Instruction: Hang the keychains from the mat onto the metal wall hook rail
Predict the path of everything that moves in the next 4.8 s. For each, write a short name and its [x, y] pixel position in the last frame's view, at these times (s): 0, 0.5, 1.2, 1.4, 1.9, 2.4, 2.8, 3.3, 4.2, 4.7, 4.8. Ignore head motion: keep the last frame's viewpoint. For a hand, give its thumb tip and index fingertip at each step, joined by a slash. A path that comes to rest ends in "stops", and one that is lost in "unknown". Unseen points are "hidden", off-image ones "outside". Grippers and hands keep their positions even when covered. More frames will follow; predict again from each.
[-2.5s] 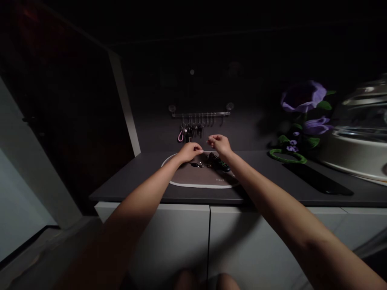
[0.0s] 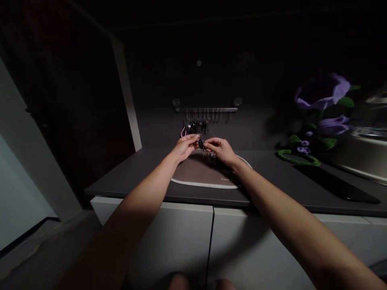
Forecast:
keychain with black key and metal rings: [202, 145] [207, 147] [211, 141] [212, 133] [214, 125] [214, 126] [212, 127] [212, 128] stops
left hand: [199, 136]/[199, 136] [203, 142]/[202, 142] [201, 142]/[202, 145] [198, 143]/[199, 147] [200, 145]/[200, 149] [200, 145]/[200, 149] [201, 147]/[200, 150] [202, 147]/[201, 151] [210, 150]/[212, 150] [213, 154]/[215, 155] [213, 154]/[215, 154]
right hand: [204, 145]/[205, 144] [210, 139]/[210, 140] [214, 130]/[217, 132] [214, 125]/[217, 127] [216, 118]/[215, 119] [215, 118]/[213, 120] [214, 121]/[213, 123] unknown

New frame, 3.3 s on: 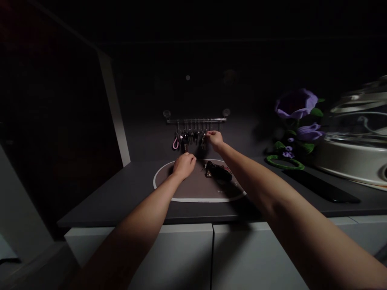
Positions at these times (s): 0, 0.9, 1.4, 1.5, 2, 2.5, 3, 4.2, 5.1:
keychain with brown strap: [209, 169] [209, 169] [209, 169] [209, 171] [208, 168] [208, 164] [208, 162] [207, 160] hidden
left hand: [195, 158]/[194, 162] [203, 161]/[205, 160] [206, 164]/[208, 165] [206, 164]/[208, 164] [203, 162]/[203, 159] [204, 154]/[204, 150] [208, 153]/[207, 148] [204, 156]/[207, 156] [196, 150]/[198, 151]

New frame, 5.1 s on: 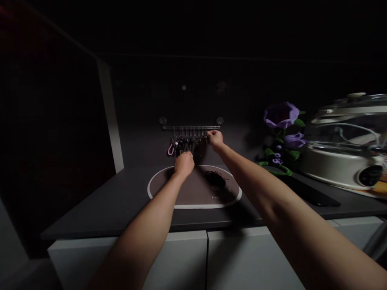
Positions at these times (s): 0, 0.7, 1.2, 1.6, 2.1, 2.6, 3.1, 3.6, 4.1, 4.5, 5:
black and green car fob keychain: [216, 179] [216, 179] [216, 179] [216, 179] [216, 179] [216, 179] [216, 179] [210, 177] [206, 165] [200, 160] [201, 157]
left hand: [191, 156]/[193, 158] [190, 156]/[191, 157] [190, 157]/[191, 158] [192, 157]/[193, 159] [201, 164]/[202, 163] [205, 174]/[209, 171] [206, 176]/[208, 175] [203, 167]/[204, 169] [197, 157]/[199, 158] stops

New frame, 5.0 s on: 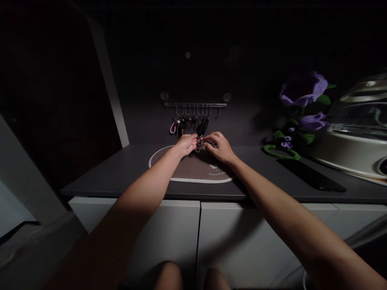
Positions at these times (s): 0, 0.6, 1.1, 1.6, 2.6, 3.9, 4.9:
black and green car fob keychain: [202, 135] [205, 148] [209, 148] [216, 143] [214, 122] [212, 128] [212, 128]
left hand: [197, 135]/[198, 136] [206, 135]/[204, 138] [203, 139]/[203, 138] [201, 136]/[203, 139] [197, 134]/[197, 138] [201, 139]/[202, 142] [216, 160]/[214, 161]
right hand: [205, 144]/[203, 140] [208, 141]/[207, 142] [212, 135]/[212, 138] [218, 129]/[218, 132] [215, 109]/[214, 112] [217, 120]/[216, 119] [216, 154]/[215, 155]

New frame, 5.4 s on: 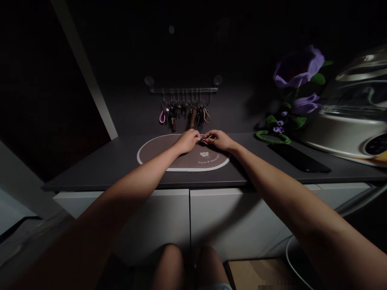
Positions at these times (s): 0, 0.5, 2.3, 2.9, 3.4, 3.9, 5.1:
keychain with red tag: [203, 140] [199, 136] [213, 102] [213, 106] stops
left hand: [199, 138]/[200, 140] [196, 129]/[198, 132] [196, 132]/[197, 135] [195, 132]/[196, 135] [196, 129]/[192, 121] [178, 156]/[159, 117] [177, 108]/[166, 104]
right hand: [205, 141]/[203, 139] [203, 134]/[201, 132] [214, 95]/[214, 101] [214, 101]/[213, 105] [218, 103]/[217, 103] [199, 147]/[221, 113] [205, 103]/[216, 101]

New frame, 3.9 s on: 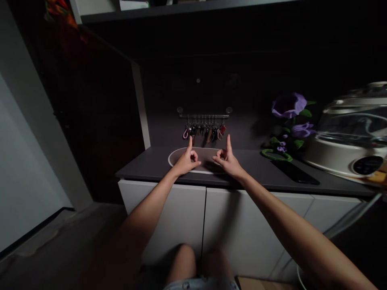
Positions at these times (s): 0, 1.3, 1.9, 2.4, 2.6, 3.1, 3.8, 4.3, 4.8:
keychain with brown strap: [209, 135] [209, 135] [204, 131] [207, 121] [207, 119] [205, 151] [200, 154] [200, 154] hidden
black and green car fob keychain: [216, 134] [216, 134] [213, 129] [211, 125] [212, 120] [210, 149] [213, 154] [209, 155] hidden
keychain with red tag: [223, 130] [225, 129] [223, 123] [221, 118] [222, 113] [214, 140] [220, 151] [221, 154] [221, 154]
keychain with pink loop: [186, 134] [187, 131] [193, 128] [192, 120] [194, 115] [195, 144] [186, 150] stops
bunch of dark keys and fobs: [196, 130] [196, 130] [199, 128] [199, 118] [199, 116] [199, 146] [194, 153] stops
left hand: [200, 162]/[190, 137] [197, 129]/[189, 126] [201, 122]/[200, 125] [200, 113]/[201, 116] [203, 108]/[202, 111] [204, 142]/[202, 138] [186, 154]/[185, 151] [193, 141]/[189, 142] [182, 139]/[182, 154]
right hand: [214, 157]/[229, 136] [218, 127]/[227, 125] unknown

